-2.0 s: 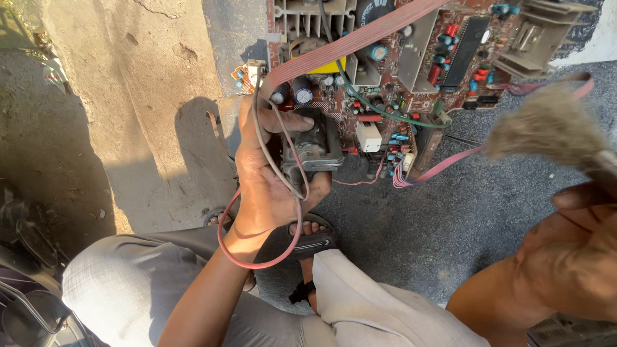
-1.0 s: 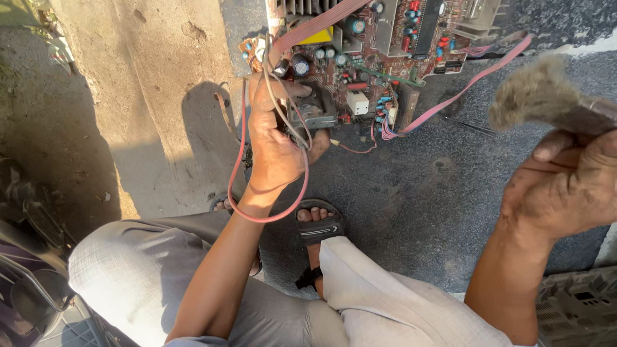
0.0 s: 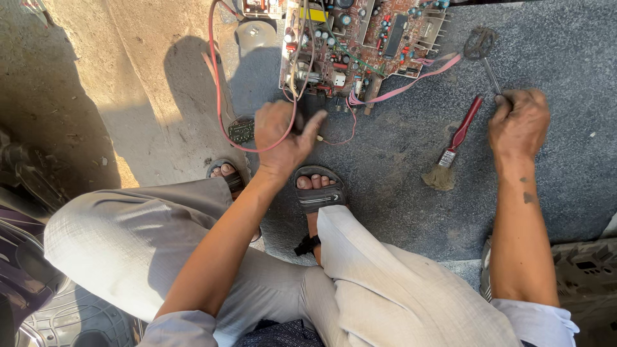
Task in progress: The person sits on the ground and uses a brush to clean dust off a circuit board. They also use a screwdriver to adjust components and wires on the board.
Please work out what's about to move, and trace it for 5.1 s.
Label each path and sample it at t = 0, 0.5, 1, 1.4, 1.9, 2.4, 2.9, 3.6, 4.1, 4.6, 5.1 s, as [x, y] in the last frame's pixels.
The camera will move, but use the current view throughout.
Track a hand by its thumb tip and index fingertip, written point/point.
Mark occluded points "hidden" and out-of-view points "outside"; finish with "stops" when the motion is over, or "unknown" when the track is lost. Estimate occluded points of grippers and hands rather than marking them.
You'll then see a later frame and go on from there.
metal tweezers: [494, 79] [470, 89] [366, 80] [357, 75] [350, 80] [350, 81] [358, 72] [351, 73] [359, 78] [340, 86] [345, 87]
left hand: [324, 112]/[296, 116] [346, 117]/[338, 58] [344, 115]/[333, 64] [340, 115]/[335, 64] [342, 115]/[334, 65] [343, 115]/[340, 54] [347, 117]/[332, 71] [344, 114]/[333, 81] [342, 113]/[333, 82] stops
right hand: [504, 99]/[507, 99] [460, 93]/[463, 86] [358, 81]/[362, 74] [353, 74]/[353, 64] [350, 74]/[349, 66] [351, 76]/[350, 67] [360, 72]/[360, 63] [352, 72]/[353, 62] [359, 72]/[360, 63] [345, 80]/[344, 67] [345, 82]/[344, 70]

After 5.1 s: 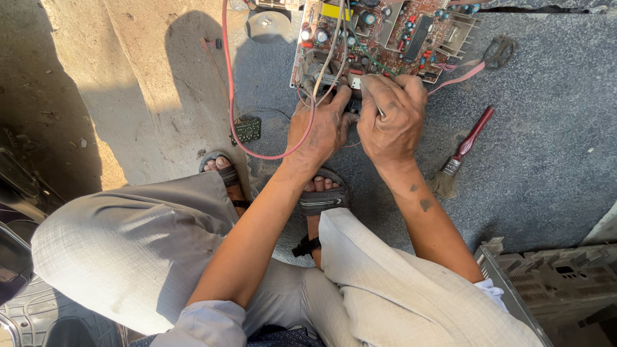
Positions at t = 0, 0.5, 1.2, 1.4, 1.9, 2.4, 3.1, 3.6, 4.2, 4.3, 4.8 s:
brown circuit board with wires: [380, 31] [381, 31] [382, 33] [382, 32] [403, 31] [527, 45] [377, 37] [363, 54] [366, 53] [366, 53] [364, 65]
metal tweezers: [374, 102] [419, 75] [400, 77] [391, 77] [571, 120] [559, 120] [543, 119] [405, 94] [363, 95] [364, 93] [458, 153]
left hand: [349, 119]/[346, 88] [343, 122]/[328, 110] [330, 92]/[319, 49] [335, 87]/[320, 50] [348, 103]/[342, 56] [383, 178]/[367, 91] [324, 107]/[313, 68] [321, 116]/[311, 78] [322, 115]/[307, 82] [321, 115]/[305, 80] [317, 115]/[301, 75]
right hand: [362, 88]/[362, 76] [394, 70]/[399, 63] [380, 71]/[382, 63] [378, 72]/[381, 62] [609, 108]/[567, 109] outside [593, 100]/[544, 98] [380, 93]/[386, 83] [352, 94]/[352, 83] [352, 92]/[353, 81] [450, 143]/[453, 146]

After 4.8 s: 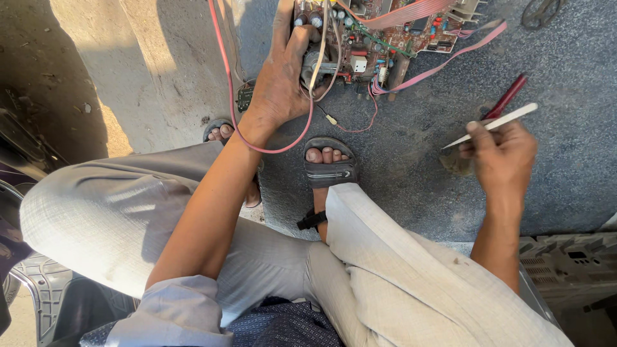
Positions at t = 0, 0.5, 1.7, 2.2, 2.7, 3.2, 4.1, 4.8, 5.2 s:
brown circuit board with wires: [388, 21] [387, 27] [388, 5] outside outside outside outside outside outside
red-handled paintbrush: [492, 114] [491, 128] [378, 67] [369, 73] [566, 35] outside [372, 21] [472, 16] [511, 34]
metal tweezers: [490, 126] [456, 124] stops
left hand: [331, 81]/[315, 33] [334, 86]/[317, 35] [339, 84]/[317, 44] [338, 85]/[321, 40] [333, 86]/[319, 37] [331, 82]/[323, 40] [316, 75]/[316, 43] [331, 87]/[320, 40] [331, 89]/[324, 34]
right hand: [478, 117]/[480, 121] [497, 108]/[513, 111] [373, 65]/[382, 54] [372, 77]/[369, 60] [533, 34]/[549, 32] [388, 16]/outside [374, 17]/outside [467, 46]/[481, 43] [527, 41]/[515, 65]

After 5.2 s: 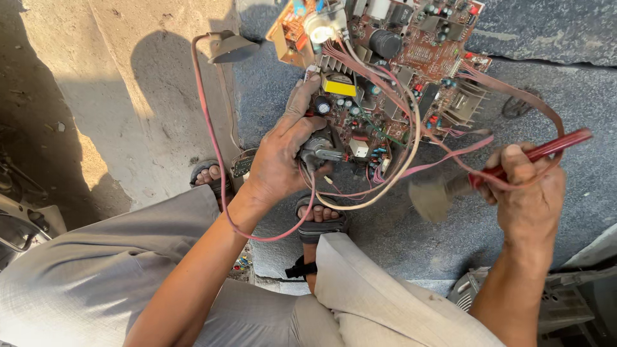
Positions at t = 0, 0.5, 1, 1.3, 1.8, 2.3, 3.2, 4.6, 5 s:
brown circuit board with wires: [397, 85] [475, 119] [509, 128] [409, 89] [449, 129] [474, 153] [380, 114] [345, 121] [346, 119]
red-handled paintbrush: [496, 173] [564, 226] [525, 185] [501, 159] [561, 202] [590, 251] [475, 185] [389, 159] [377, 150]
left hand: [327, 169]/[324, 126] [341, 214]/[331, 159] [318, 207]/[321, 168] [312, 173]/[304, 118] [321, 213]/[314, 196] [307, 231]/[288, 194] [289, 182]/[268, 160] [308, 141]/[298, 125] [297, 139]/[290, 120]
right hand: [508, 150]/[496, 165] outside/[590, 190] outside [522, 133]/[514, 96] [559, 179]/[548, 155] [615, 233]/[612, 194] [500, 143]/[493, 110] [396, 143]/[401, 143] [361, 144]/[370, 143]

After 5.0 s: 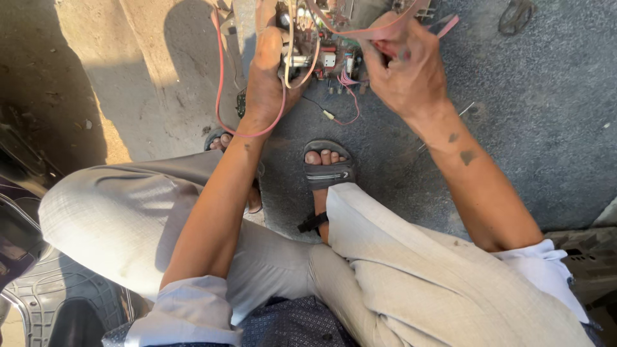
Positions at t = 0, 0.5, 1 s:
brown circuit board with wires: [347, 21] [354, 10] outside
red-handled paintbrush: [380, 40] [369, 51] outside
left hand: [301, 47]/[293, 32] [315, 62]/[293, 43] [308, 52]/[294, 23]
right hand: [364, 39]/[372, 33] [367, 41]/[369, 36] outside

